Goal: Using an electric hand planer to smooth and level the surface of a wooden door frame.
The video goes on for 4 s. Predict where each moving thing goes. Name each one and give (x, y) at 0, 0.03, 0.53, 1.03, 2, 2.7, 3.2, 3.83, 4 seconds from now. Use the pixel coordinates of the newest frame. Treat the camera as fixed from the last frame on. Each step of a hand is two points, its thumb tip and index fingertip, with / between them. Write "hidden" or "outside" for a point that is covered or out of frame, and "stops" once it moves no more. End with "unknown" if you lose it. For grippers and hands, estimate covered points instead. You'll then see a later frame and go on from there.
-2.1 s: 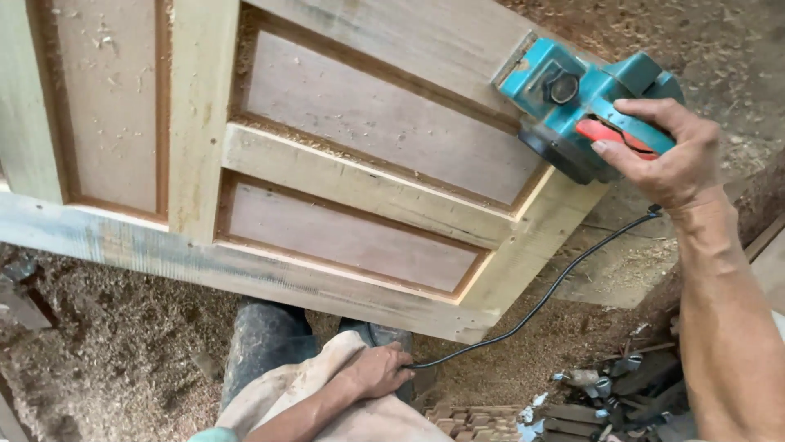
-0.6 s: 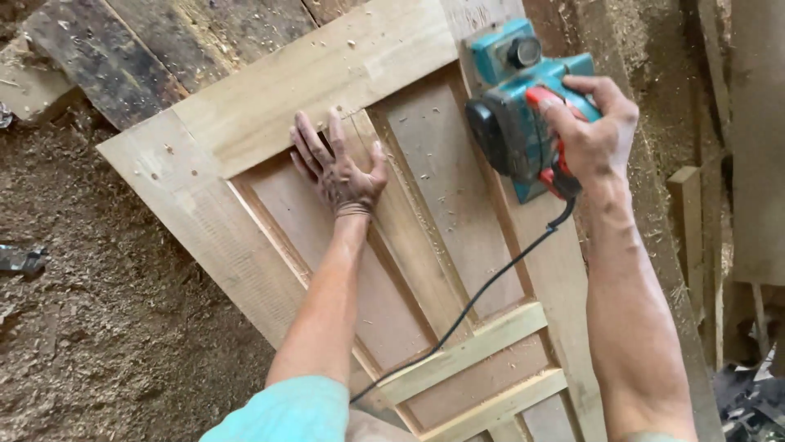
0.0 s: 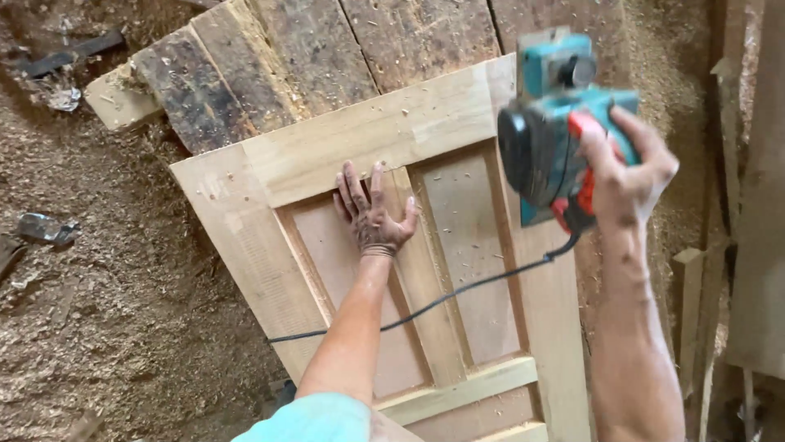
teal electric hand planer: (564, 129) (563, 156) (562, 193) (559, 94) hidden outside outside outside outside
black power cord: (429, 304) (432, 322) (470, 345) (430, 286) hidden outside outside outside outside
large wooden panel door: (454, 374) (454, 374) (454, 374) (454, 374) (454, 374) (454, 374) (454, 374) (435, 371) (419, 373)
left hand: (410, 203)/(376, 167) (409, 203)/(375, 167) (404, 204)/(371, 169) (406, 204)/(372, 169) (406, 197)/(373, 162) (399, 190)/(371, 166) (258, 403)/(287, 373) (202, 150)/(189, 136) (208, 166)/(198, 158)
right hand: (585, 130)/(611, 113) (585, 157)/(611, 141) (578, 196)/(601, 185) (578, 69)/(601, 54) unknown

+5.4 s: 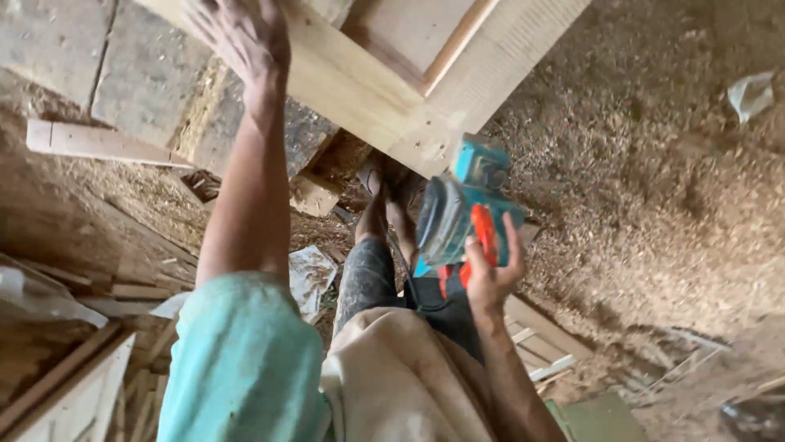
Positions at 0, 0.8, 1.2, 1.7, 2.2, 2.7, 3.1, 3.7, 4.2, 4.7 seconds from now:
teal electric hand planer: (469, 215) (533, 61) (556, 66) (437, 188) (511, 97) (574, 4) outside outside outside outside
black power cord: (405, 264) (449, 150) (452, 151) (384, 182) (425, 165) (455, 133) (521, 66) (648, 20) outside outside
left hand: outside outside outside outside outside outside (489, 154)/(472, 107) (656, 136)/(649, 145) (771, 13)/(744, 28) outside
right hand: (475, 239)/(511, 214) (534, 70)/(585, 42) (557, 67)/(601, 42) (411, 221)/(453, 207) (489, 122)/(536, 110) outside outside outside outside unknown

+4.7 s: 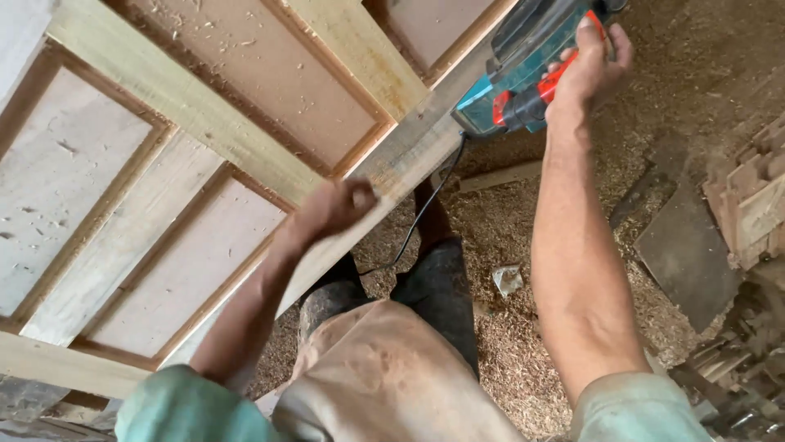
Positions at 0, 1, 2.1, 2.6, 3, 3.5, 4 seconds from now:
teal electric hand planer: (534, 61) outside outside (723, 88) outside outside outside
black power cord: (423, 209) (610, 28) (634, 40) (721, 220) (735, 98) outside outside
left hand: (375, 193)/(371, 200) outside outside (502, 105)/(502, 84) (676, 148)/(647, 153) (767, 51)/(751, 52) (746, 45)/(730, 46)
right hand: (583, 29)/(603, 25) outside outside (753, 100)/(781, 46) outside outside outside

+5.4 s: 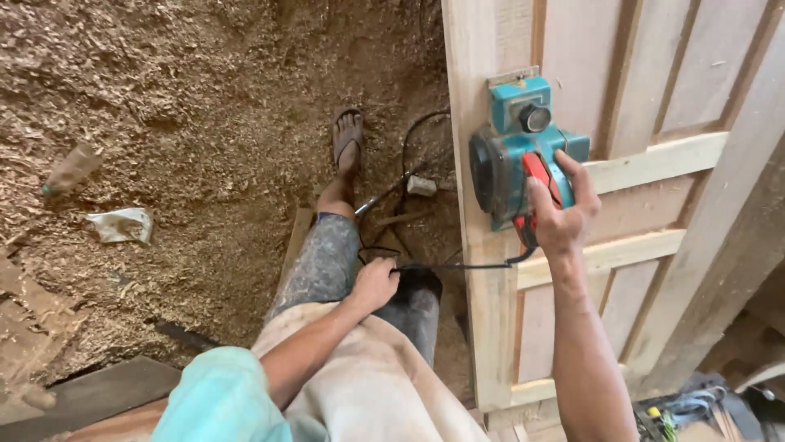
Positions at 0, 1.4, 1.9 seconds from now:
teal electric hand planer: (525, 157) (534, 74) (522, 144)
black power cord: (454, 266) (439, 216) (443, 244)
left hand: (397, 273)/(394, 268) (363, 210)/(363, 208) (374, 233)/(370, 231)
right hand: (528, 183)/(555, 154) (540, 99)/(579, 58) (524, 171)/(554, 142)

